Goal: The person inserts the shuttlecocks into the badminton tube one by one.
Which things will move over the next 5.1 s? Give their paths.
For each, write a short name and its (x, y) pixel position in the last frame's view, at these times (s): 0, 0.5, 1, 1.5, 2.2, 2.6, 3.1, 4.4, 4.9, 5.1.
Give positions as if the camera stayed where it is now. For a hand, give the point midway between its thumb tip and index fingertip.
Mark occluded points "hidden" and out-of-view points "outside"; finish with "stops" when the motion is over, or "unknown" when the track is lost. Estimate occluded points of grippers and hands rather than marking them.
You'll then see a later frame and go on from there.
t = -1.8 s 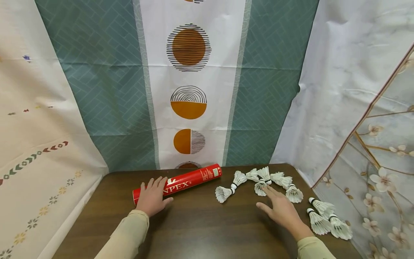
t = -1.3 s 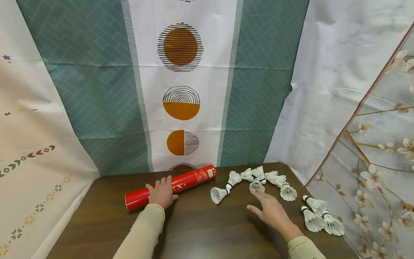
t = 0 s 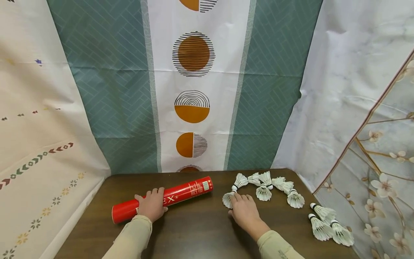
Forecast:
red badminton tube: (162, 199) (152, 203) (157, 207) (162, 208) (170, 207) (172, 206) (172, 207) (168, 212) stops
white feather shuttlecock: (229, 199) (240, 194) (240, 192) (230, 193) (225, 194) (227, 194) (227, 197) hidden hidden hidden
left hand: (163, 201) (151, 205) (157, 210) (161, 211) (168, 210) (169, 210) (170, 210) (166, 215) stops
right hand: (229, 205) (245, 200) (245, 195) (237, 195) (224, 200) (223, 204) (222, 208) (242, 188) (238, 181) (236, 185)

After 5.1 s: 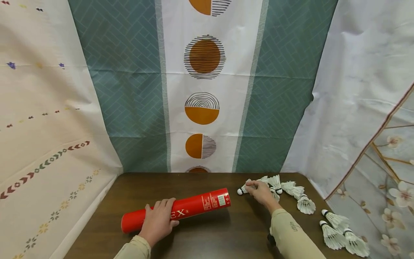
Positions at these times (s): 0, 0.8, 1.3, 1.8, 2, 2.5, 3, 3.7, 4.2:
red badminton tube: (176, 210) (177, 210) (179, 212) (181, 211) (179, 208) (180, 210) (182, 211) stops
white feather shuttlecock: (246, 188) (250, 198) (254, 202) (254, 202) (254, 199) (246, 197) hidden hidden hidden
left hand: (174, 213) (176, 212) (178, 214) (179, 213) (177, 211) (179, 213) (182, 213) stops
right hand: (244, 187) (252, 193) (256, 198) (257, 201) (258, 198) (251, 196) (240, 198) (235, 198) (263, 190)

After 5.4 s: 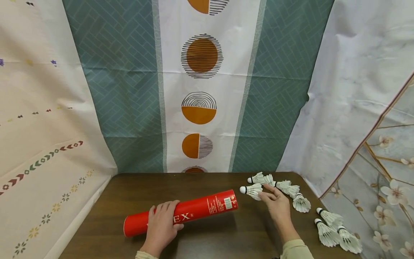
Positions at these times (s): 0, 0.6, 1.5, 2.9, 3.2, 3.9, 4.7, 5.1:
white feather shuttlecock: (252, 191) (242, 198) hidden hidden hidden hidden hidden hidden
white feather shuttlecock: (301, 203) (301, 203) (301, 203) (301, 203) (301, 203) (307, 201) (266, 192) (252, 197)
right hand: (260, 189) (244, 194) (235, 198) (254, 193) (287, 193) (297, 196) (273, 190) (257, 192)

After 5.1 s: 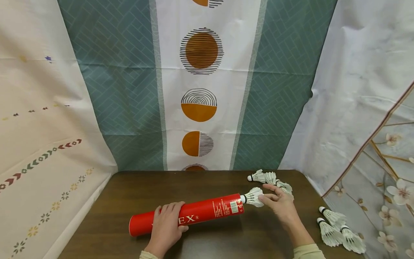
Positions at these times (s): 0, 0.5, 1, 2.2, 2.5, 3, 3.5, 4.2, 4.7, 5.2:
white feather shuttlecock: (253, 197) (245, 205) hidden hidden hidden hidden hidden hidden hidden hidden
white feather shuttlecock: (289, 195) (289, 195) (289, 195) (286, 194) (288, 198) (280, 200) (257, 200) hidden hidden hidden
right hand: (259, 192) (242, 200) (238, 200) (282, 191) (287, 195) (285, 197) (265, 193) (242, 202) (239, 201) (254, 191)

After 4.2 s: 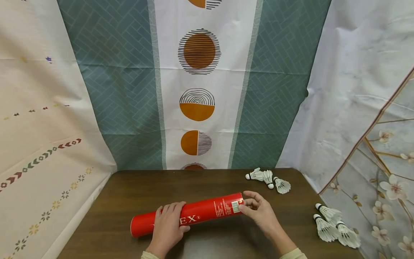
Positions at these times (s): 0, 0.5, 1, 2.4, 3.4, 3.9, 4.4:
white feather shuttlecock: (281, 185) (281, 185) (281, 185) (256, 190) hidden hidden hidden
right hand: (240, 199) (237, 198) (252, 188) (262, 185) (237, 196) (246, 191) (270, 174)

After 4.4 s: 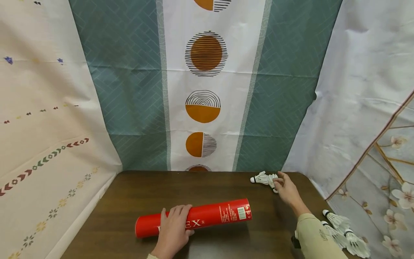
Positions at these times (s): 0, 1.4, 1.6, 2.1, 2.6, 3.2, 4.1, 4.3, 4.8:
white feather shuttlecock: (274, 182) (255, 204) (253, 208) hidden hidden hidden hidden hidden hidden
white feather shuttlecock: (260, 178) (260, 178) (260, 178) (260, 178) (260, 178) (256, 185) (257, 196) (255, 201) hidden
right hand: (275, 178) (255, 192) (248, 197) (244, 203) (257, 193) (258, 184) (263, 190) (260, 193) (245, 198)

